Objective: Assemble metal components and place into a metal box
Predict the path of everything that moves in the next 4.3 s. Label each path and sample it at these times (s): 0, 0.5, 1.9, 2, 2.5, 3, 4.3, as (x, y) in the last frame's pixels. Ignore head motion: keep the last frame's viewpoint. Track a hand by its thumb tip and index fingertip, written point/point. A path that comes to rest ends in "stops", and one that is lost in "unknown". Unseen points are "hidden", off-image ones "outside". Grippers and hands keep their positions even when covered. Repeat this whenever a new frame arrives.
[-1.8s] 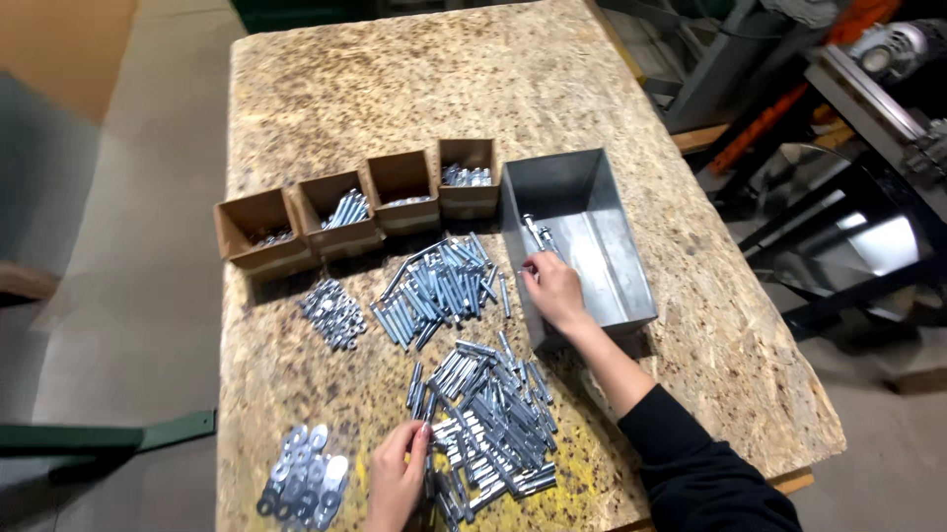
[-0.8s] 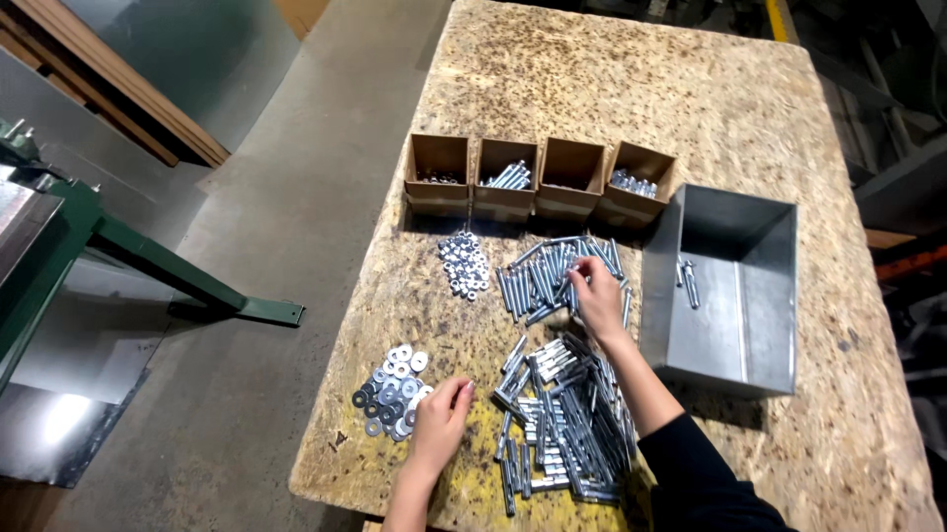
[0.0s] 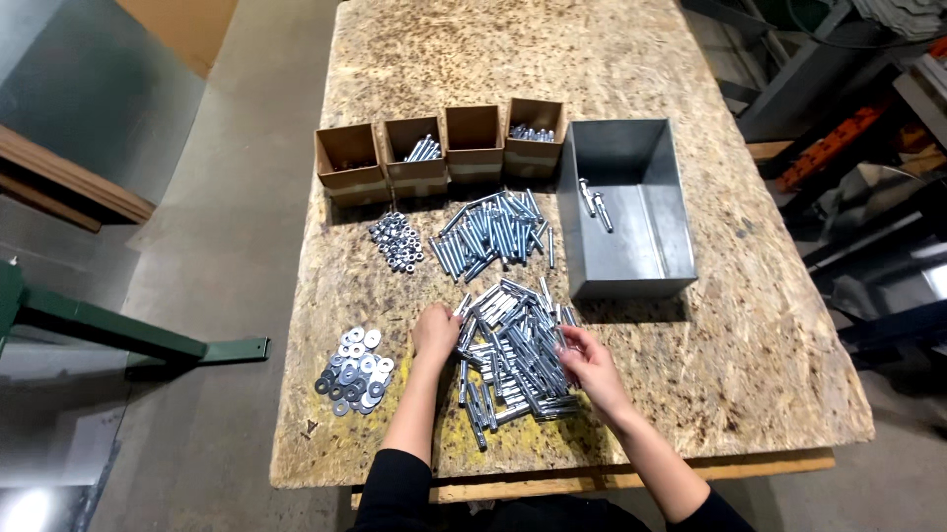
long steel bolt: (559, 341) (566, 346) (486, 373) (488, 374) (502, 378) (465, 353) (478, 344)
steel sleeve tube: (460, 307) (456, 303) (461, 382) (464, 380) (494, 382) (459, 354) (474, 343)
left hand: (463, 320)/(451, 321) (459, 318)/(449, 317) (442, 390)/(451, 379) (446, 390)/(456, 378) (497, 394)/(504, 381) (459, 362)/(463, 349) (406, 343)/(402, 336)
right hand: (565, 345)/(562, 331) (575, 354)/(573, 333) (510, 378)/(492, 365) (505, 388)/(492, 364) (492, 405)/(484, 362) (466, 357)/(455, 349) (491, 354)/(477, 333)

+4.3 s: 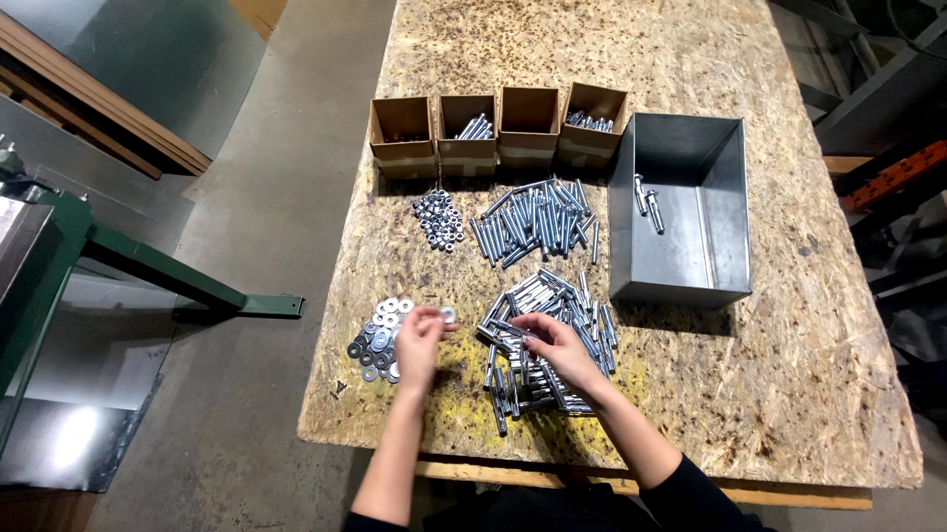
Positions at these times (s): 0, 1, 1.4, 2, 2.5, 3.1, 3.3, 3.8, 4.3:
long steel bolt: (513, 330) (501, 331) (492, 333) (498, 325) (514, 319) (534, 302) (531, 303) (534, 308) (527, 322)
steel sleeve tube: (509, 328) (502, 331) (492, 333) (498, 325) (514, 319) (534, 302) (531, 303) (534, 308) (527, 322)
flat steel washer: (447, 315) (479, 325) (466, 325) (475, 321) (494, 316) (515, 296) (513, 296) (515, 300) (507, 316)
small hex nut: hidden hidden hidden hidden hidden hidden (431, 237) (438, 249) (480, 310)
left hand: (441, 319)/(438, 311) (490, 327)/(472, 327) (470, 327)/(454, 327) (470, 323)/(464, 323) (454, 292)/(451, 276) (446, 255)/(443, 242) (443, 253)/(438, 245) (438, 256)/(435, 252) (481, 312)/(480, 301)
right hand: (526, 341)/(514, 319) (509, 356)/(499, 329) (506, 348)/(498, 315) (524, 334)/(513, 319) (538, 325)/(526, 316) (556, 310)/(545, 301) (556, 313)/(545, 304) (558, 318)/(548, 309) (555, 330)/(544, 322)

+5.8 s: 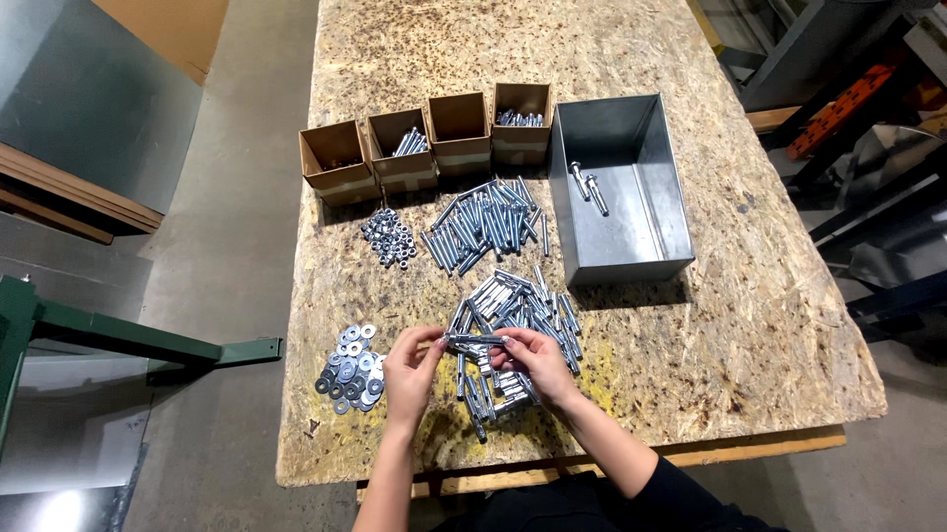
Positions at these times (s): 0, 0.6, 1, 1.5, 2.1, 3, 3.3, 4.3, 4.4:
long steel bolt: (476, 340) (476, 339) (476, 339) (476, 341) (472, 341) (501, 336) (497, 341) (608, 191) (607, 192)
steel sleeve tube: (476, 340) (476, 339) (476, 339) (477, 341) (473, 340) (502, 335) (499, 340) hidden hidden
left hand: (442, 343)/(439, 325) (451, 347)/(451, 324) (442, 342)/(442, 326) (441, 339)/(448, 344) (441, 338)/(448, 345) (474, 336)/(479, 356) (474, 330)/(478, 348) (417, 341)/(429, 349) (423, 340)/(433, 347)
right hand: (506, 340)/(495, 331) (505, 341)/(494, 333) (505, 340)/(494, 333) (503, 340)/(493, 333) (500, 342)/(489, 331) (523, 329)/(516, 335) (513, 352)/(508, 345) (617, 202)/(621, 198) (615, 202)/(618, 200)

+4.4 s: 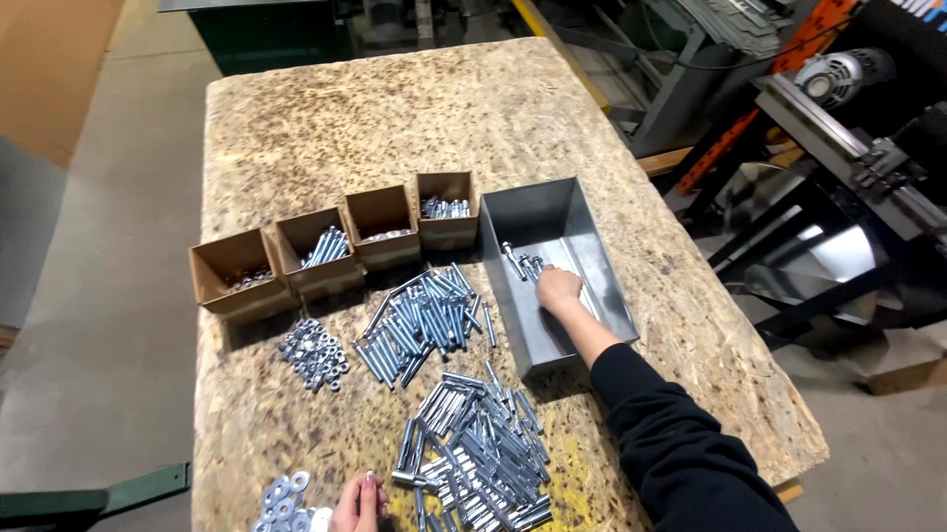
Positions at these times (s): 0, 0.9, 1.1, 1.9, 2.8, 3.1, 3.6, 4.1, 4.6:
long steel bolt: hidden hidden hidden (376, 365) (377, 379) (459, 437) (475, 473) (457, 488) (453, 493)
steel sleeve tube: hidden hidden hidden hidden (394, 463) (411, 448) (390, 492) (398, 525) (401, 527)
left hand: (370, 478)/(383, 482) (377, 510)/(388, 510) (376, 514)/(385, 510) outside (394, 506)/(399, 483) (414, 484)/(421, 475) (401, 494)/(381, 471) (398, 526)/(391, 514) (408, 524)/(399, 514)
right hand: (550, 279)/(552, 275) (511, 360)/(505, 354) (474, 389)/(471, 380) (382, 385)/(383, 371) (370, 368)/(375, 363) (457, 422)/(449, 396) (497, 468)/(500, 446) (487, 480)/(493, 459) (481, 486)/(488, 464)

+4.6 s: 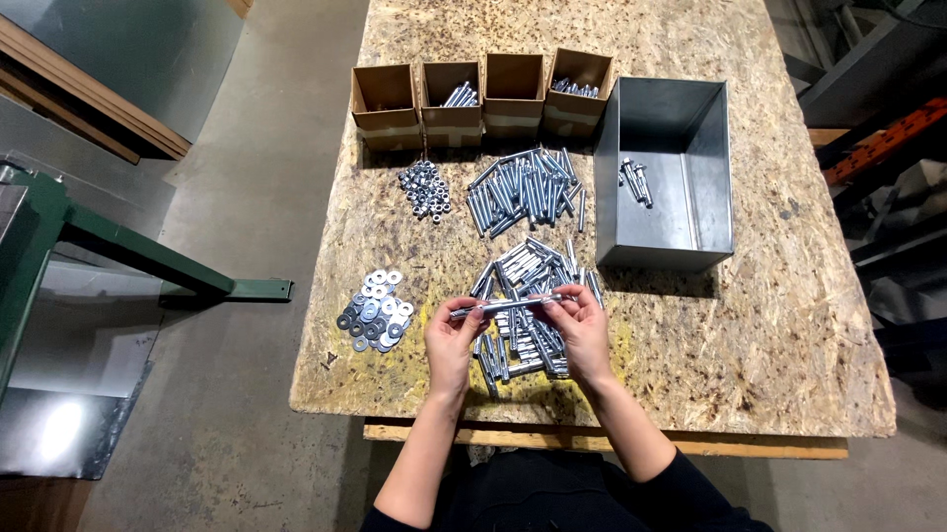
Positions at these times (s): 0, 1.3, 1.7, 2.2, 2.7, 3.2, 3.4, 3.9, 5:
long steel bolt: (521, 303) (506, 294) (501, 292) (509, 276) (505, 260) (508, 238) (510, 239) (508, 283) (527, 297)
steel sleeve tube: (473, 310) (508, 294) (504, 292) (512, 276) (507, 260) (511, 238) (512, 241) (511, 283) (528, 297)
flat steel washer: hidden (377, 274) (430, 275) (485, 270) (491, 257) (494, 236) (496, 237) (491, 285) (507, 297)
small hex nut: hidden hidden hidden hidden hidden (424, 214) (453, 226) (475, 286) (502, 295)
left hand: (480, 309)/(474, 302) (383, 279)/(372, 273) (429, 269)/(422, 266) (480, 293)/(485, 270) (427, 243)/(428, 231) (437, 230)/(434, 224) (459, 231)/(455, 230) (477, 290)/(477, 283) (509, 306)/(513, 288)
right hand: (546, 303)/(556, 292) (532, 295)/(524, 285) (526, 294)/(518, 282) (530, 282)/(524, 268) (528, 267)/(522, 257) (530, 244)/(524, 235) (533, 244)/(527, 237) (533, 286)/(526, 272) (552, 302)/(545, 290)

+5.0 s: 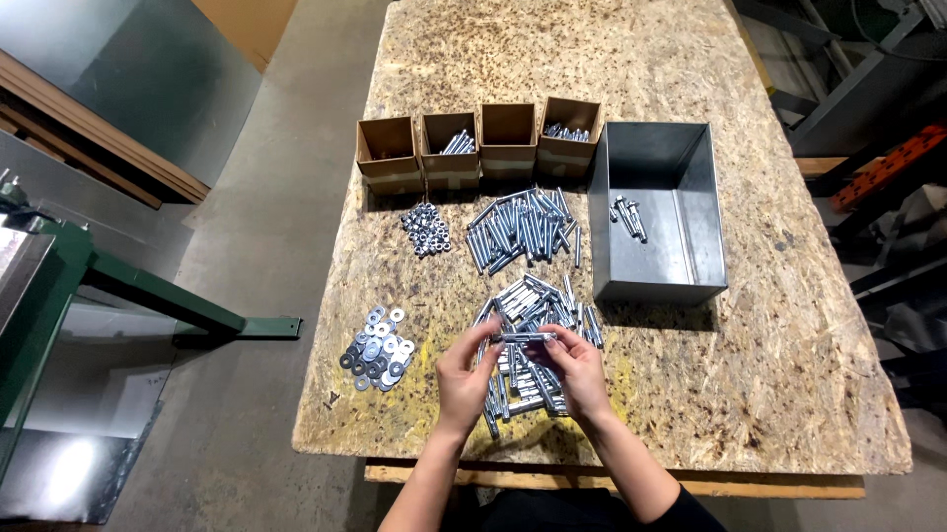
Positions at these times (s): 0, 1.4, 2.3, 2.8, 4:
long steel bolt: (522, 337) (520, 339) (515, 347) (523, 343) (665, 221)
steel sleeve tube: (524, 337) (521, 339) (515, 347) (523, 343) (664, 222)
flat steel washer: (503, 337) (498, 340) hidden hidden (664, 208)
small hex nut: (496, 337) (492, 342) hidden hidden (664, 204)
left hand: (502, 347)/(506, 330) (493, 345)/(497, 357) (494, 342)/(496, 360) (499, 339)/(500, 357) (538, 320)/(545, 330)
right hand: (547, 341)/(540, 330) (543, 344)/(538, 331) (537, 349)/(534, 368) (544, 344)/(543, 365) (660, 225)/(664, 241)

